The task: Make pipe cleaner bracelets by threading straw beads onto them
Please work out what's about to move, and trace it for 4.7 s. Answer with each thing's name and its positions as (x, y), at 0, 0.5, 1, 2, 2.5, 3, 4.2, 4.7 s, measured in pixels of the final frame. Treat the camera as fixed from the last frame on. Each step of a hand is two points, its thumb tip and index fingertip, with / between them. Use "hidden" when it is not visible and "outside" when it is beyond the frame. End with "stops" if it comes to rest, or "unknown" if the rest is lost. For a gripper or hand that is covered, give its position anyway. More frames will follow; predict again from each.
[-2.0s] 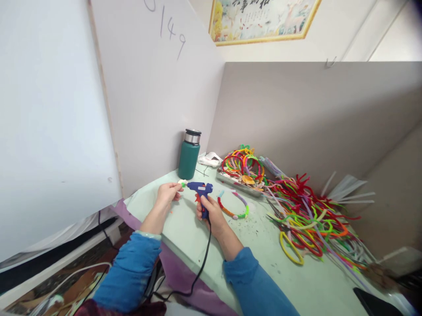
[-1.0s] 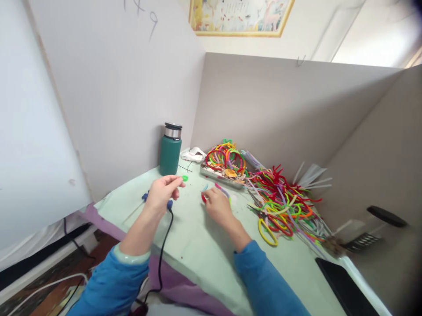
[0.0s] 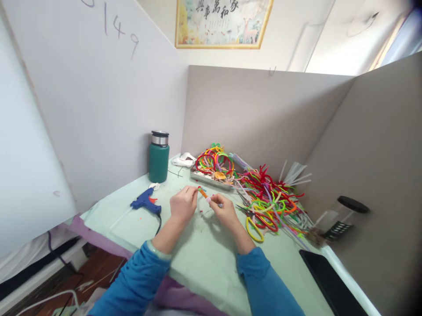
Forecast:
multicolored pipe cleaner hoop: (206, 197) (207, 198) (208, 196) (204, 197) (201, 198) (202, 197) (200, 197) (198, 193)
small green pipe cleaner piece: (198, 189) (201, 191) (200, 190) hidden hidden hidden hidden (188, 185)
left hand: (196, 192)/(198, 192) (198, 194)/(200, 195) (199, 187)/(200, 193) (200, 187)/(199, 192) (199, 187)/(198, 194) (203, 189)/(200, 196) (196, 184)/(196, 190) (187, 179)/(191, 187)
right hand: (209, 200)/(210, 204) (208, 200)/(209, 204) (211, 197)/(210, 200) (206, 201)/(205, 204) (203, 203)/(202, 205) (211, 195)/(209, 192) (217, 198)/(212, 195) (210, 203)/(205, 202)

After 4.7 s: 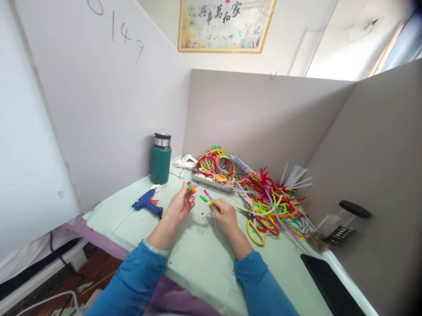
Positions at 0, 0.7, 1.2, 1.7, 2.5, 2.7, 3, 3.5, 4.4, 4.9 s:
blue hot glue gun: (147, 203) (147, 200) (147, 203) (146, 202) (158, 202) (158, 202) (158, 204) (158, 204) (143, 198) (145, 202)
left hand: (189, 181)/(193, 189) (155, 204)/(150, 201) (134, 203)/(137, 200) (138, 205)/(134, 205) (177, 226)/(180, 227) unknown

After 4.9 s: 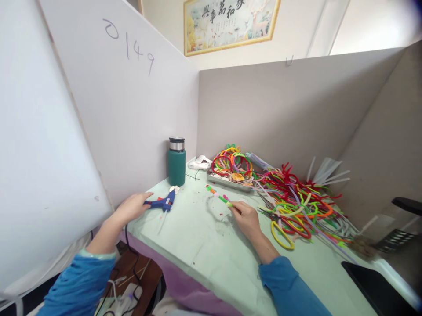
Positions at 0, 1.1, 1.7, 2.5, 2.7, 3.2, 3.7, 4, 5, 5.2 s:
left hand: (152, 202)/(155, 195) (178, 190)/(171, 185) (182, 187)/(171, 182) (180, 186)/(172, 183) (179, 184)/(171, 183) (176, 177)/(167, 180) (172, 179)/(164, 185) (158, 212)/(158, 201) (155, 204)/(156, 197) (154, 205)/(157, 198)

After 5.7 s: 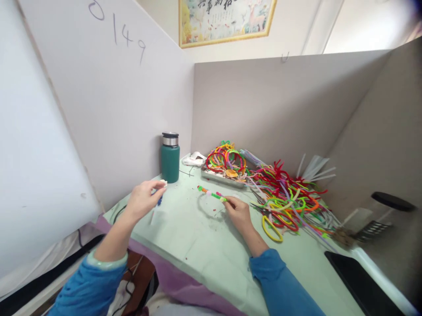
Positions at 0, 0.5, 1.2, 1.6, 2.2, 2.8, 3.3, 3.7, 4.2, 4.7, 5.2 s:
multicolored pipe cleaner hoop: (210, 193) (218, 191) (219, 188) (219, 189) (229, 204) (226, 197) (225, 179) (225, 176) (225, 173) (218, 178) (236, 169)
small green pipe cleaner piece: (200, 188) (204, 186) (209, 184) (209, 183) (218, 201) (214, 195) (214, 178) hidden hidden hidden hidden
left hand: (166, 189)/(166, 188) (213, 179)/(215, 184) (223, 189)/(220, 187) (223, 188)/(221, 192) (211, 194)/(214, 186) (210, 190)/(211, 187) (211, 195)/(210, 200) (213, 193)/(213, 199) (210, 185)/(208, 188) (220, 182)/(221, 184) (233, 201)/(229, 206)
right hand: (225, 201)/(221, 201) (234, 197)/(229, 193) (232, 195)/(230, 193) (232, 195)/(230, 193) (242, 195)/(243, 191) (240, 197)/(237, 191) (238, 194)/(235, 193) (232, 197)/(231, 201) (234, 196)/(231, 200) (229, 198)/(227, 204) (243, 191)/(240, 197)

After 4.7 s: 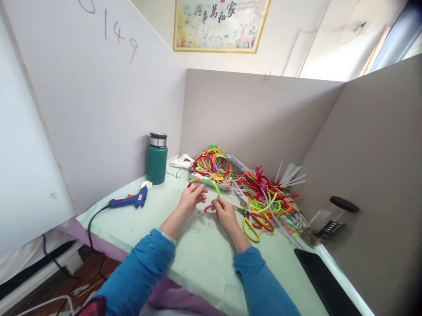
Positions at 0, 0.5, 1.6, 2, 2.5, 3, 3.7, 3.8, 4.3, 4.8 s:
multicolored pipe cleaner hoop: (204, 181) (222, 172) (209, 175) (216, 173) (221, 172) (211, 174) (217, 170) stops
left hand: (206, 184)/(206, 187) (217, 203)/(213, 208) (193, 187)/(195, 190) (183, 181)/(183, 184) (181, 182)/(182, 185) (203, 193)/(200, 197) (211, 198)/(208, 200) (212, 199)/(207, 201) (215, 206)/(212, 205) (214, 202)/(208, 201)
right hand: (214, 200)/(212, 206) (227, 194)/(224, 199) (217, 198)/(215, 203) (223, 195)/(221, 202) (228, 194)/(226, 200) (218, 198)/(217, 200) (216, 199)/(215, 202) (215, 199)/(214, 202) (214, 199)/(214, 205) (220, 196)/(217, 200)

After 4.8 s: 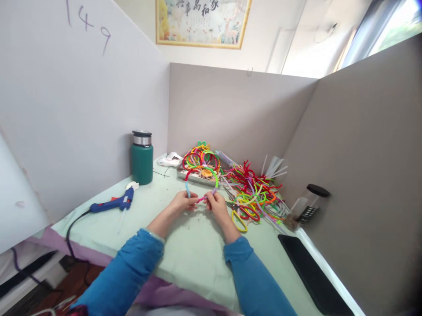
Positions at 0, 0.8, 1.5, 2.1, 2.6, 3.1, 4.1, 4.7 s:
multicolored pipe cleaner hoop: (202, 169) (200, 180) (207, 161) (195, 148) (196, 153) stops
left hand: (202, 198)/(197, 197) (192, 191)/(191, 190) (195, 177)/(195, 179) (188, 162)/(189, 163) (191, 162)/(189, 161) (208, 191)/(209, 187) (216, 209)/(216, 208) (216, 210)/(217, 209)
right hand: (208, 192)/(206, 196) (209, 193)/(206, 197) (211, 182)/(209, 188) (203, 162)/(201, 166) (206, 170)/(206, 169) (214, 189)/(209, 189) (246, 197)/(255, 194) (263, 201)/(264, 203)

